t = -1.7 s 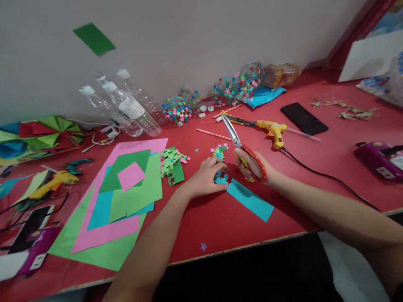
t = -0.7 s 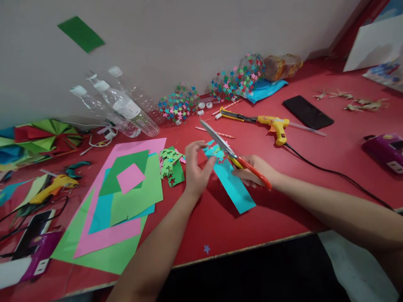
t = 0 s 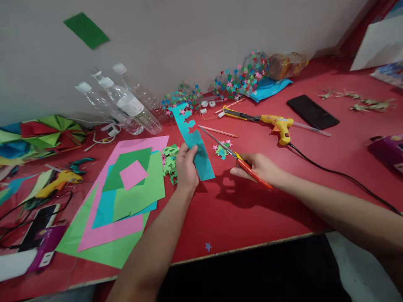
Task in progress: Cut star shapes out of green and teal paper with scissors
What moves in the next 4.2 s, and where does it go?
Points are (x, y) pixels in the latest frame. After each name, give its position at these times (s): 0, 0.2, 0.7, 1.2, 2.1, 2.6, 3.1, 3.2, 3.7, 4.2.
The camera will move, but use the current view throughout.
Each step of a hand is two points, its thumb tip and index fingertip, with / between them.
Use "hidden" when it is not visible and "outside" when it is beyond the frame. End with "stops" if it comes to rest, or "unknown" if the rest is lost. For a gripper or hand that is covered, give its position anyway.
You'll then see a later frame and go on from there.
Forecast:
left hand: (198, 146)/(197, 146) (194, 143)/(195, 142) (199, 146)/(199, 148) (200, 144)/(200, 146) (201, 145)/(201, 147) (202, 145)/(201, 148) (201, 145)/(201, 148) (199, 144)/(201, 146) (196, 146)/(197, 153) (200, 147)/(202, 156)
right hand: (228, 173)/(247, 172) (227, 177)/(246, 174) (228, 176)/(247, 179) (227, 177)/(247, 179) (228, 174)/(244, 180) (230, 171)/(247, 176) (230, 172)/(247, 175) (229, 173)/(247, 176) (228, 172)/(241, 183) (226, 171)/(239, 186)

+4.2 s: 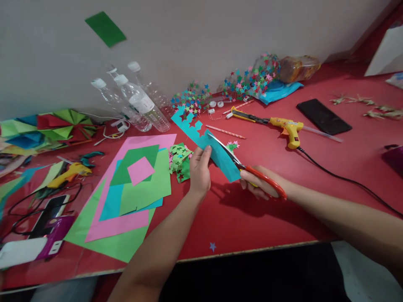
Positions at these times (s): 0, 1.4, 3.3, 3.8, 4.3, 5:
teal paper strip with star cutouts: (207, 143) (209, 143) (213, 147) (207, 139) (202, 143) (192, 150)
left hand: (210, 146)/(211, 155) (214, 145)/(212, 158) (224, 152)/(221, 153) (203, 151)/(217, 156) (204, 151)/(218, 155) (201, 145)/(210, 151)
right hand: (236, 172)/(247, 188) (235, 182)/(247, 187) (240, 164)/(247, 181) (235, 170)/(248, 183) (236, 171)/(245, 184) (239, 179)/(244, 193)

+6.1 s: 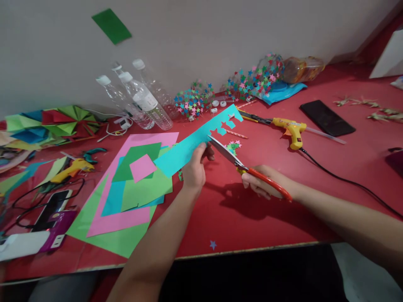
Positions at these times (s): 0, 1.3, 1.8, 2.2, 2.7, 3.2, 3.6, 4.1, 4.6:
left hand: (203, 143)/(208, 148) (203, 145)/(206, 151) (203, 145)/(205, 151) (203, 145)/(205, 152) (207, 144)/(213, 156) unknown
right hand: (238, 176)/(251, 189) (237, 177)/(253, 188) (235, 177)/(252, 187) (235, 178)/(253, 188) (238, 174)/(247, 192) (233, 180)/(244, 195) (233, 182)/(244, 193) (236, 179)/(245, 194) (237, 180)/(247, 191)

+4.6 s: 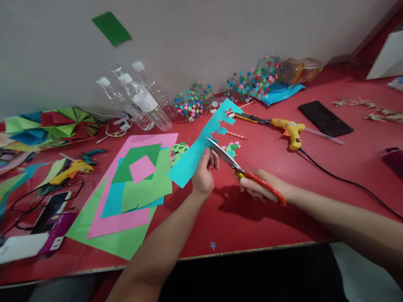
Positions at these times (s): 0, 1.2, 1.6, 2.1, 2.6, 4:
left hand: (208, 146)/(212, 165) (209, 151)/(222, 167) (210, 152)/(222, 166) (209, 150)/(222, 166) (206, 145)/(213, 154) (202, 143)/(201, 149)

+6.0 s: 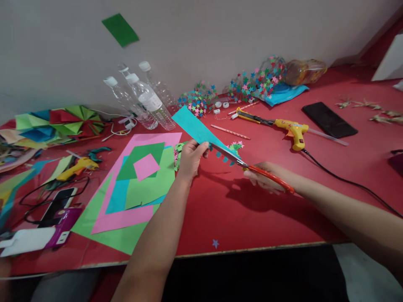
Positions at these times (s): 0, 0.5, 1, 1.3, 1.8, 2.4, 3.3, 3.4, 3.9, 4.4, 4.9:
left hand: (208, 142)/(206, 148) (207, 141)/(206, 148) (209, 141)/(208, 149) (208, 141)/(208, 149) (208, 141)/(208, 149) (209, 142)/(210, 149) (215, 144)/(216, 151) (215, 144)/(216, 151) (214, 144)/(216, 151) (213, 144)/(214, 149) (211, 142)/(209, 149)

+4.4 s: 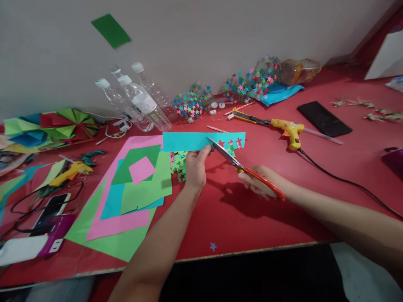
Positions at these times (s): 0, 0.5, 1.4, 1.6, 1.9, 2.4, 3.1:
left hand: (209, 146)/(210, 151) (207, 144)/(204, 151) (202, 140)/(199, 147) (200, 140)/(199, 148) (200, 141)/(200, 149) (199, 142)/(200, 148) (203, 142)/(207, 147)

